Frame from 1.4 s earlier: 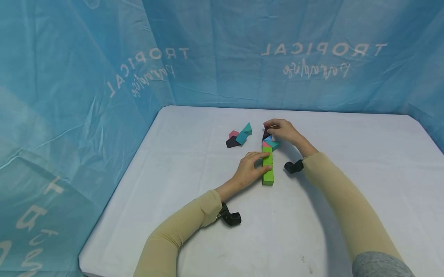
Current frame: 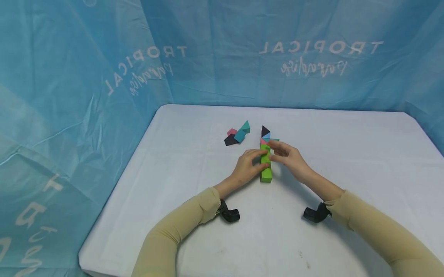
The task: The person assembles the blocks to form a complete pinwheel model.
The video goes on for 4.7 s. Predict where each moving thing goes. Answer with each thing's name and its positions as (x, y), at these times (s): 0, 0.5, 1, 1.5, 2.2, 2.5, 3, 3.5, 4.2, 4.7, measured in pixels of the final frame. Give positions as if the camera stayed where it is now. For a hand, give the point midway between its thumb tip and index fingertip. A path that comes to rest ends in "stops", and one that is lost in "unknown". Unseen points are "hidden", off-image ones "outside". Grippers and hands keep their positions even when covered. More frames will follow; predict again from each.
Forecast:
pink triangular block: (232, 132) (232, 132) (232, 132) (232, 132) (234, 132) (233, 133) (230, 130) (227, 127) (226, 123) (257, 130)
left hand: (263, 157) (263, 158) (263, 158) (237, 128) (229, 130) (227, 129) (225, 127) (222, 123) (223, 121) (254, 128)
right hand: (263, 148) (262, 155) stops

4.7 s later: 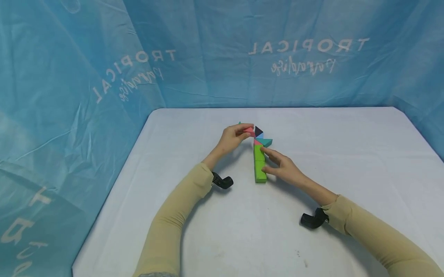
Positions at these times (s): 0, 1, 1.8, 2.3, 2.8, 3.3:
left hand: (246, 129) (242, 134) (241, 134) (243, 132) (244, 131) (238, 124)

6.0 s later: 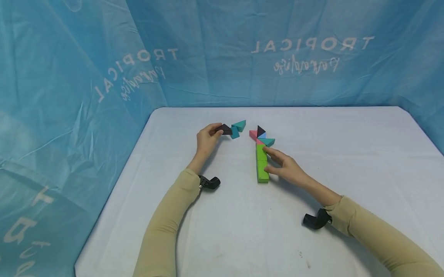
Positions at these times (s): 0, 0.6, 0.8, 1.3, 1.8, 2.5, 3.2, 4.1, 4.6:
black triangular block: (225, 129) (243, 133) (247, 135) stops
blue triangular block: (235, 133) (235, 133) (235, 133) (235, 133) (235, 133) (235, 133) (232, 133) (227, 138) (222, 139)
left hand: (218, 127) (236, 131) (239, 132) (240, 134) (241, 133) (232, 119) (226, 127) (222, 132) (216, 135)

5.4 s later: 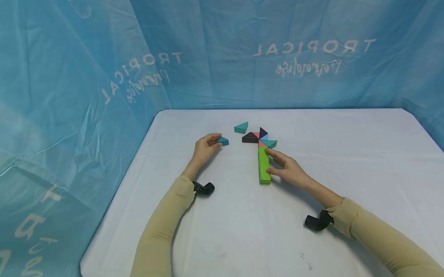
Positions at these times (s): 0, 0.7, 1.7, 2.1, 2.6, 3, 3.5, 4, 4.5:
blue triangular block: (223, 141) (227, 143) (248, 145) (248, 146) (249, 146) (251, 144) stops
left hand: (217, 139) (220, 142) (242, 145) (241, 145) (241, 144) (243, 142) (246, 140) (246, 137) (235, 117)

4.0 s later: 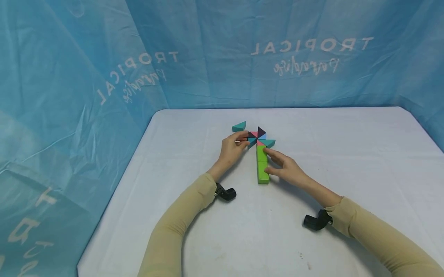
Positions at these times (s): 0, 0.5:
left hand: (244, 137) (233, 117)

